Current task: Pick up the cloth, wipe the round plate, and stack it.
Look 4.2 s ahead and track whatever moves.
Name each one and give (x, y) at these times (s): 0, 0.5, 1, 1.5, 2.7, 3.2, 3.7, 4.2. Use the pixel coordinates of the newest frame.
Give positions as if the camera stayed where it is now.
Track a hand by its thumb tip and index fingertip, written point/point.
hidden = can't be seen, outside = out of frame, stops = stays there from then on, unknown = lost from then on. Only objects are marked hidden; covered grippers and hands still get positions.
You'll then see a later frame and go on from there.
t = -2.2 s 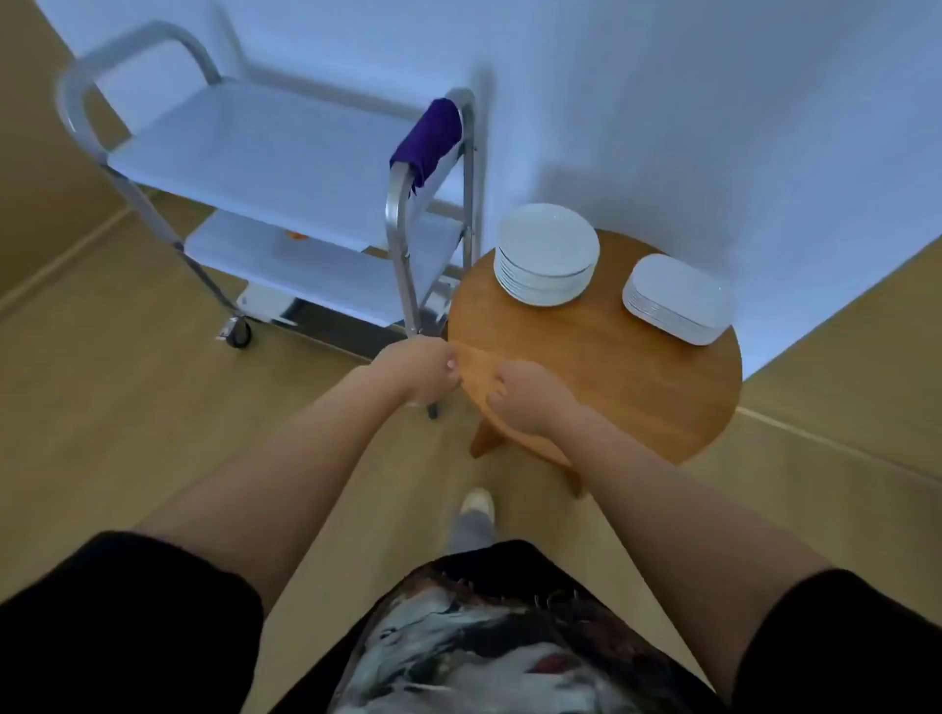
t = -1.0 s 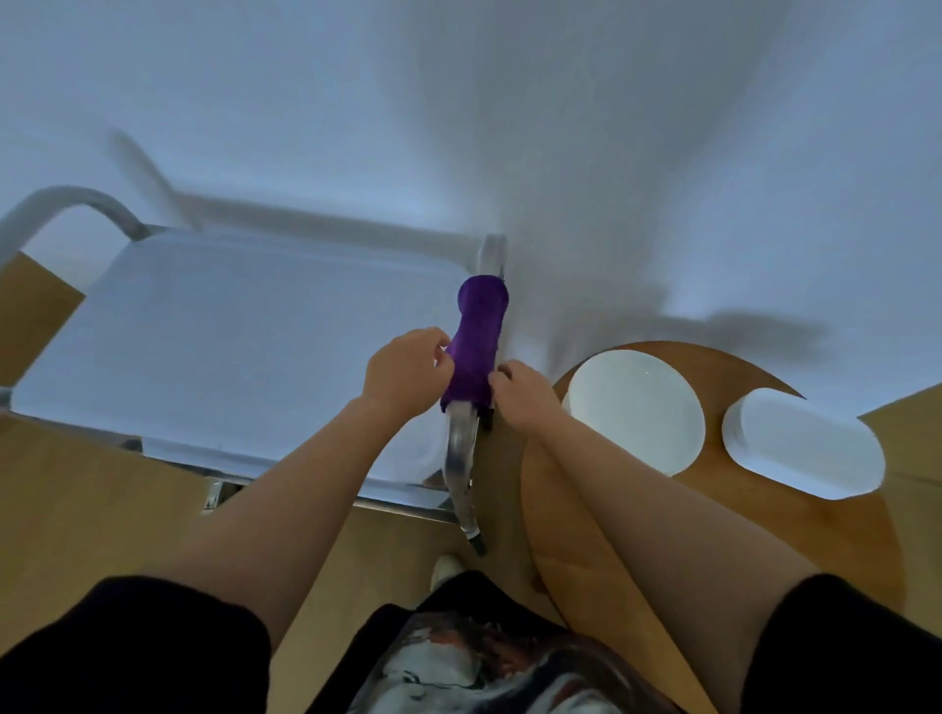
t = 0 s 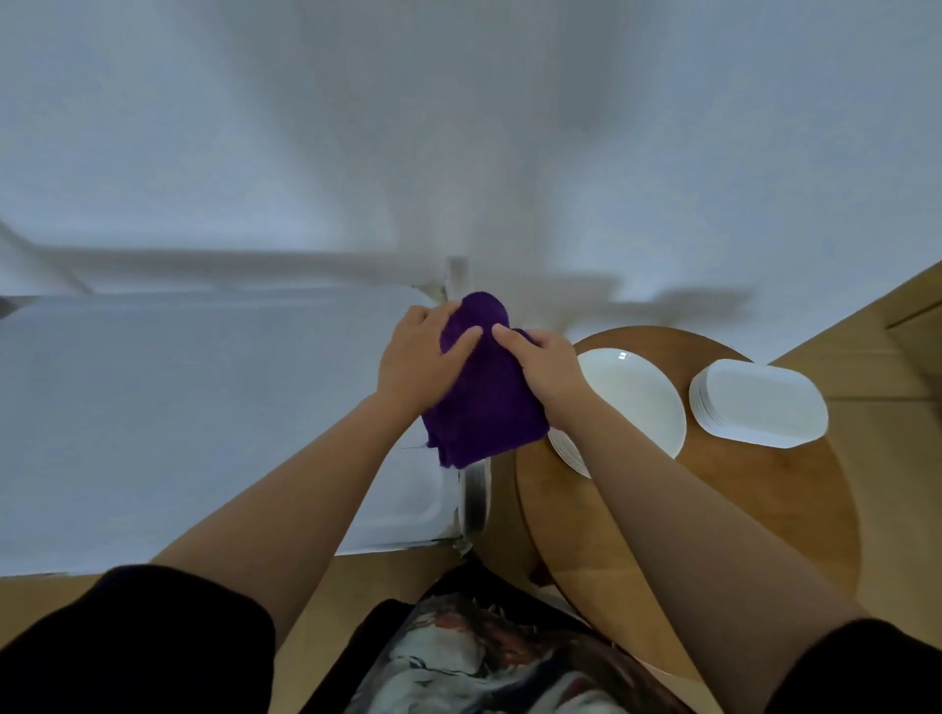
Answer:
purple cloth: (483, 386) (656, 409) (777, 483) (708, 463) (734, 412) (696, 388) (649, 413) (691, 462)
round white plate: (621, 409) (621, 409) (621, 409) (621, 409) (621, 405) (674, 414) stops
left hand: (476, 325)/(456, 295) (683, 380)/(669, 375) (771, 437)/(769, 441) (603, 443)/(580, 424) (578, 393)/(574, 397) (610, 411)/(633, 413) (604, 408)/(628, 401) (612, 390)/(609, 395)
right hand: (495, 324)/(487, 340) (680, 323)/(697, 353) (774, 432)/(760, 419) (697, 435)/(705, 416) (730, 404)/(774, 381) (675, 374)/(704, 358) (623, 418)/(612, 403) (677, 493)/(667, 466)

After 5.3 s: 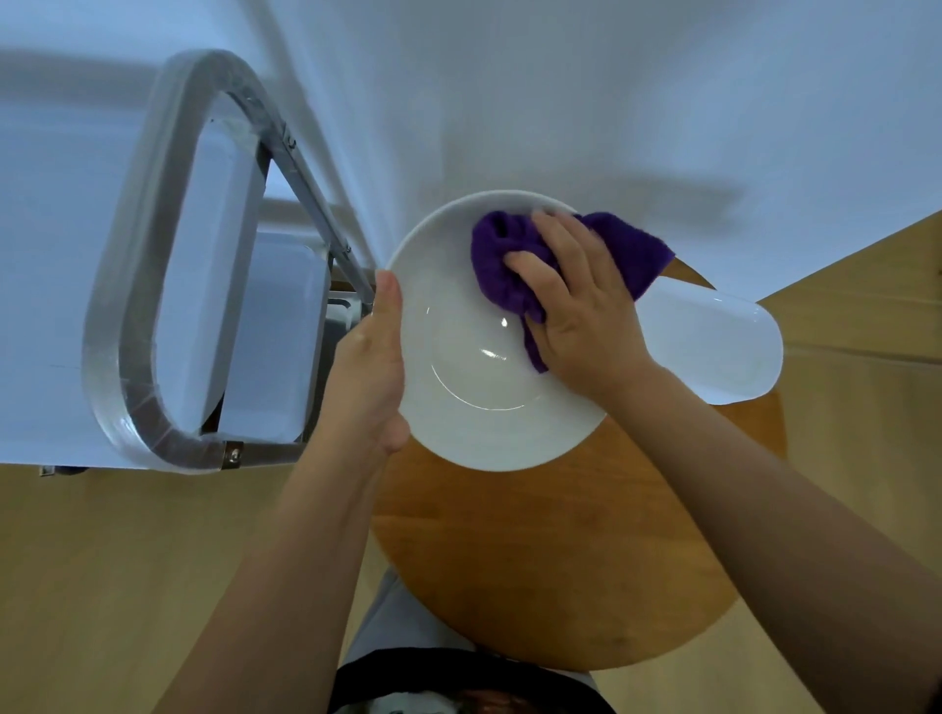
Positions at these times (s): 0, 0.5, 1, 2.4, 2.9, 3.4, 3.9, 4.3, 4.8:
purple cloth: (559, 265) (486, 412) (591, 306) (680, 341) (490, 326) (583, 308) (620, 362) (595, 356) (545, 384)
round white plate: (511, 330) (507, 322) (529, 349) (457, 340) (500, 379) (500, 333) (516, 368) (505, 350) (504, 338)
left hand: (388, 266)/(436, 297) (384, 290)/(435, 307) (405, 290)/(439, 304) (328, 306)/(343, 346) (402, 281)/(425, 361) (339, 266)/(362, 342) (371, 239)/(489, 321) (459, 283)/(473, 282) (517, 342)/(504, 332)
right hand: (528, 285)/(518, 244) (446, 410)/(437, 387) (596, 288)/(588, 277) (644, 312)/(705, 291) (438, 369)/(434, 254) (535, 309)/(632, 197) (586, 333)/(616, 277) (582, 306)/(599, 277) (575, 352)/(570, 322)

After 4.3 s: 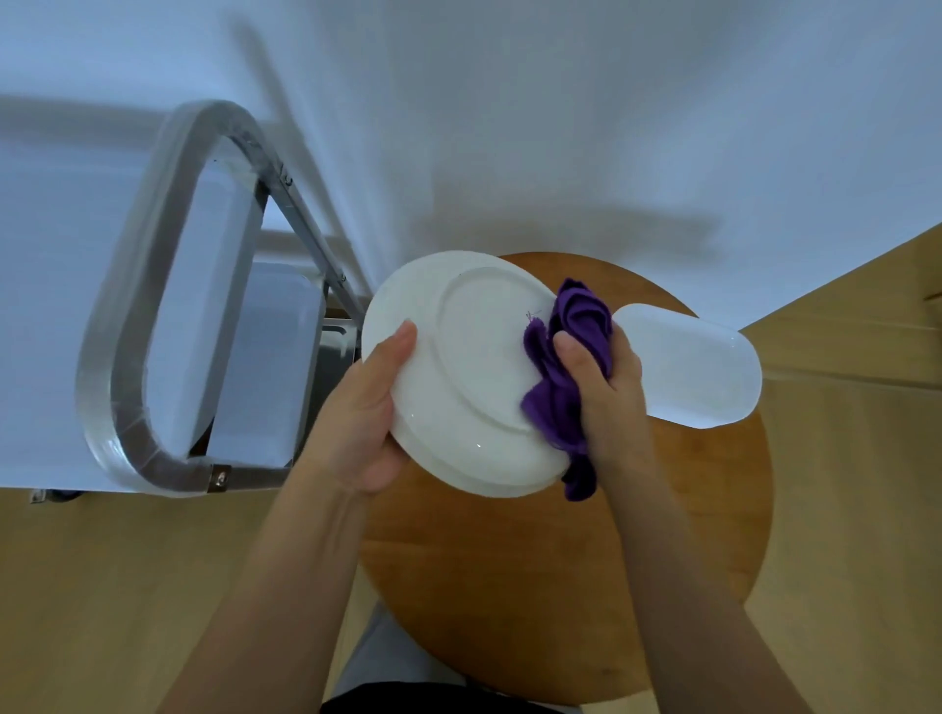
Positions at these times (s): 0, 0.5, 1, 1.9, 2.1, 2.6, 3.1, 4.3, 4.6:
purple cloth: (568, 380) (517, 407) (486, 393) (725, 552) (700, 594) (640, 537) (645, 468) (552, 373) (550, 405)
round white plate: (478, 374) (476, 362) (463, 375) (611, 482) (614, 517) (545, 510) stops
round white plate: hidden (459, 352) (459, 352) (459, 352) (459, 352) (459, 352) (459, 352) (454, 342) (479, 353)
left hand: (430, 311)/(449, 310) (487, 366)/(480, 357) (446, 348)/(456, 354) (628, 584)/(659, 507) (597, 527)/(566, 455) (467, 500)/(467, 517) (360, 400)/(380, 416) (363, 327)/(381, 328) (377, 337)/(397, 335)
right hand: (552, 333)/(574, 305) (545, 376)/(541, 348) (496, 375)/(477, 335) (687, 492)/(685, 461) (672, 538)/(672, 515) (608, 509)/(623, 500) (626, 440)/(638, 431) (545, 359)/(581, 338) (506, 343)/(568, 344)

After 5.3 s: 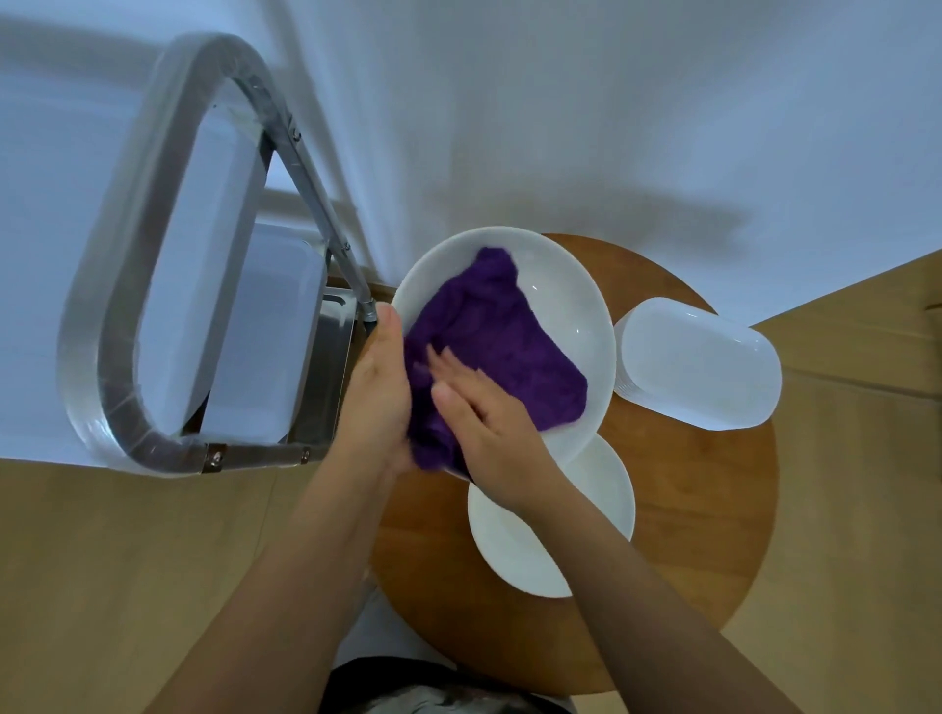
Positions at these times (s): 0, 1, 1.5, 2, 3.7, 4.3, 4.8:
purple cloth: (490, 358) (561, 328) (537, 419) (595, 421) (600, 374) (615, 353) (617, 420)
round white plate: (502, 353) (537, 391) (508, 323) (512, 358) (532, 383) (541, 257) (528, 429)
left hand: (384, 301)/(430, 319) (427, 319)/(462, 342) (394, 303)/(433, 310) (407, 296)/(420, 302) (463, 274)/(434, 361) (386, 252)/(436, 254) (473, 344)/(477, 335)
right hand: (436, 385)/(411, 351) (493, 296)/(535, 213) (541, 372)/(560, 353) (578, 361)/(616, 338) (532, 400)/(591, 293) (599, 327)/(640, 282) (583, 381)/(593, 346)

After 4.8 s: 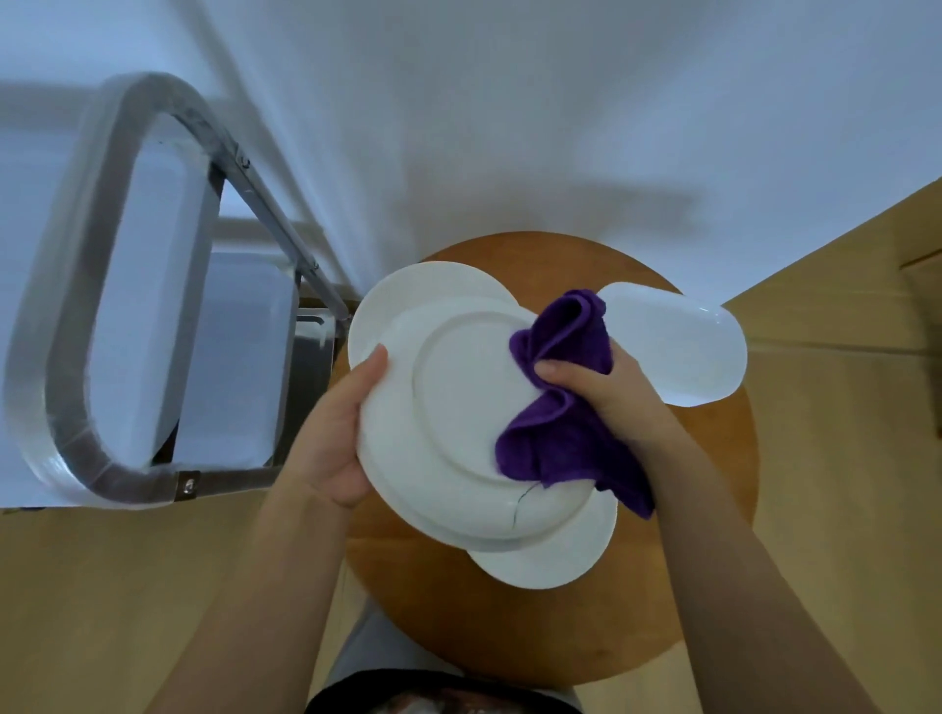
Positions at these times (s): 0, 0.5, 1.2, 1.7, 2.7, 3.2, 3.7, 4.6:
purple cloth: (570, 405) (525, 429) (558, 526) (715, 510) (638, 512) (550, 491) (578, 442) (548, 338)
round white plate: (483, 423) (476, 367) (553, 364) (584, 483) (535, 505) stops
round white plate: (419, 302) (419, 302) (419, 302) (419, 302) (419, 302) (419, 302) (419, 302) (440, 344)
left hand: (405, 343)/(428, 337) (450, 354)/(453, 328) (572, 412)/(565, 444) (626, 600)/(632, 514) (447, 504)/(447, 523) (446, 500)/(445, 518) (447, 498)/(441, 512) (388, 391)/(380, 413)
right hand: (530, 369)/(542, 335) (537, 379)/(548, 368) (558, 478)/(549, 475) (675, 487)/(672, 463) (610, 508)/(626, 508) (552, 515)/(548, 475) (593, 473)/(571, 447) (537, 341)/(545, 329)

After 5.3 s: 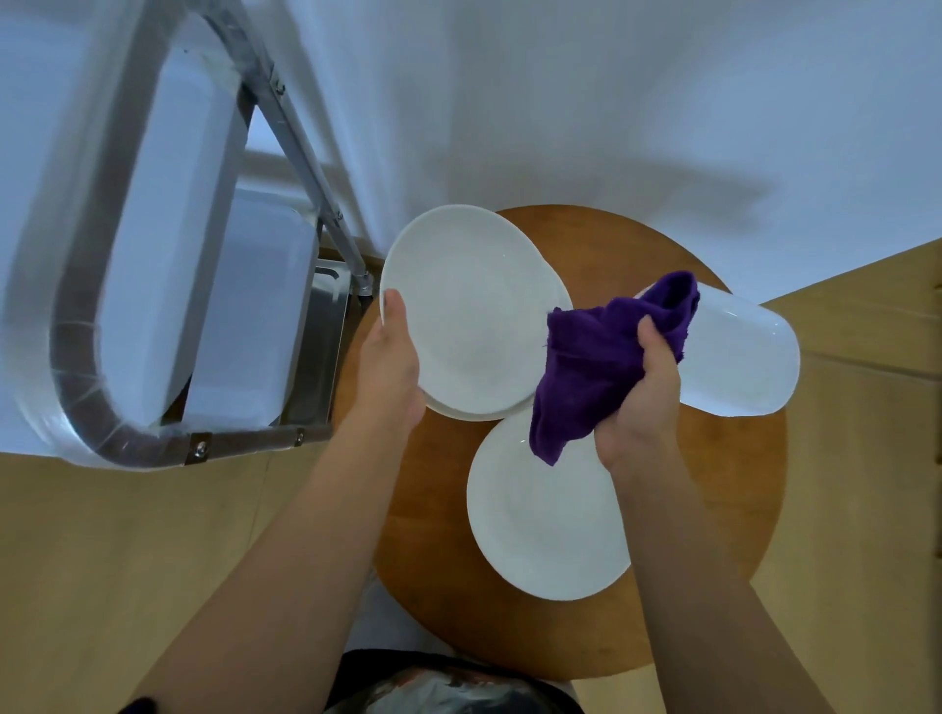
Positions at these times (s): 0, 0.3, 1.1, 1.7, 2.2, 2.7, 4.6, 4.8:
purple cloth: (603, 358) (572, 352) (482, 324) (644, 477) (620, 496) (671, 454) hidden (697, 628)
round white plate: (471, 309) (490, 311) (494, 335) (563, 427) (613, 519) (594, 503) (631, 476) (597, 439)
left hand: (394, 288)/(412, 298) (390, 295)/(430, 299) (407, 284)/(432, 290) (478, 351)/(490, 360) (539, 412)/(559, 425) (552, 465)/(549, 479) (514, 370)/(561, 381) (475, 374)/(502, 396)
right hand: (634, 319)/(623, 317) (559, 337)/(607, 339) (434, 320)/(441, 266) (608, 536)/(576, 494) (539, 544)/(526, 437) (621, 425)/(636, 379) unknown

